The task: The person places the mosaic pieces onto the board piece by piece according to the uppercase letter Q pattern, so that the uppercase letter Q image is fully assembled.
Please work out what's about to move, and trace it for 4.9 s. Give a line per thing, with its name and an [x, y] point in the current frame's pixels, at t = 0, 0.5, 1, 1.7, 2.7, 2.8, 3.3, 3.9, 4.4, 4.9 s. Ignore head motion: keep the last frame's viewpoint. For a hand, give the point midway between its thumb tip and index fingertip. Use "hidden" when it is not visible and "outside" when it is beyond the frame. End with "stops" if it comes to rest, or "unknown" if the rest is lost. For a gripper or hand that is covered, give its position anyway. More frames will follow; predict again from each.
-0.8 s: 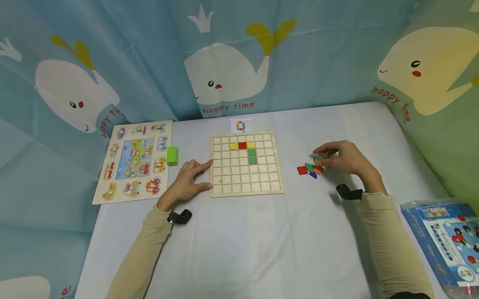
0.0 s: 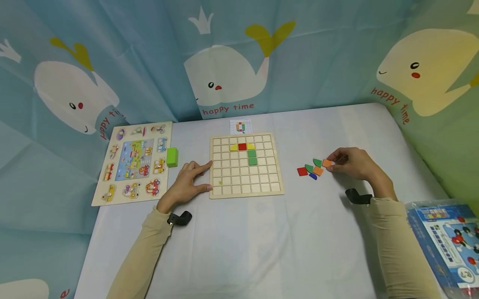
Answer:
orange square mosaic piece: [327, 163] [328, 156] [310, 149] [273, 150] [248, 152] [248, 152] [242, 153] [236, 155] stops
right hand: [338, 165] [337, 154] [319, 149] [282, 150] [258, 151] [258, 152] [253, 153] [246, 155] stops

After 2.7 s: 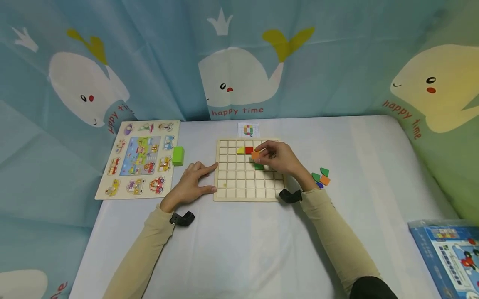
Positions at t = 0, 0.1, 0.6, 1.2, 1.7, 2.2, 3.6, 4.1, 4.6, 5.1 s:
orange square mosaic piece: [255, 155] [255, 155] [249, 156] [243, 158] stops
right hand: [266, 156] [265, 157] [260, 158] [253, 159] [251, 160] [250, 159] [279, 155] [328, 172] [337, 186] [335, 187]

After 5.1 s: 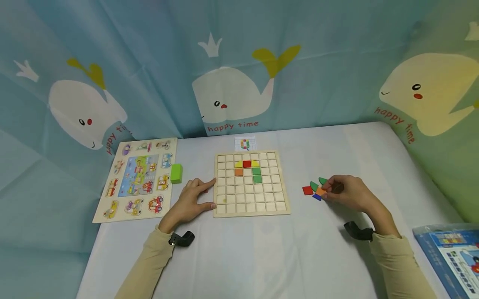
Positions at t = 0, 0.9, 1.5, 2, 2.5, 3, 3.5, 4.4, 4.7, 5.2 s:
orange square mosaic piece: [322, 192] [320, 187] [295, 167] [266, 169] [247, 175] [241, 180] stops
right hand: [334, 195] [328, 184] [302, 167] [276, 171] [258, 176] [250, 181] [249, 181] [249, 180] [254, 176] [298, 170]

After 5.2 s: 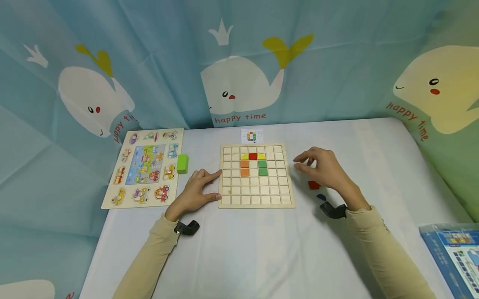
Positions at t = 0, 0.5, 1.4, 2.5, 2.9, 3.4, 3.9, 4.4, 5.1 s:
green quarter-circle mosaic piece: [329, 176] [329, 176] [332, 172] [295, 164] [271, 167] [249, 178] [245, 181] stops
right hand: [305, 164] [338, 174] [343, 174] [307, 164] [283, 167] [261, 178] [256, 182] stops

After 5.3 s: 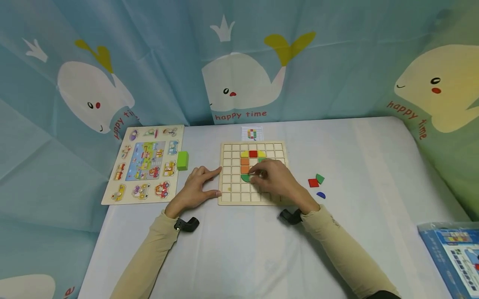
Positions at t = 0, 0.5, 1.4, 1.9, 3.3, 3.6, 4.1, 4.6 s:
red square mosaic piece: [314, 183] [313, 183] [312, 182] [311, 180] [281, 170] [271, 171] [258, 178] [256, 177]
right hand: [261, 178] [313, 179] [324, 184] [323, 182] [294, 170] [283, 172] [270, 177] [268, 178]

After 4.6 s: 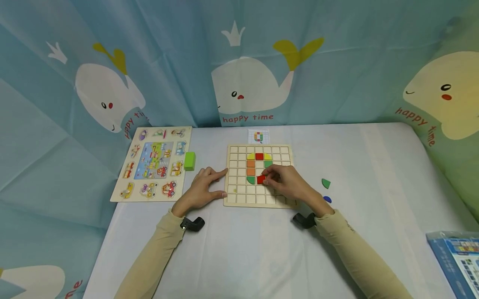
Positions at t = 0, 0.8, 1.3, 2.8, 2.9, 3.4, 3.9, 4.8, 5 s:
green quarter-circle mosaic piece: [326, 183] [326, 183] hidden [323, 182] [323, 182] [315, 177] [307, 175] [277, 179] [273, 181]
right hand: [273, 180] [272, 181] [305, 175] [331, 184] [331, 183] [324, 178] [315, 174] [286, 181] [283, 181]

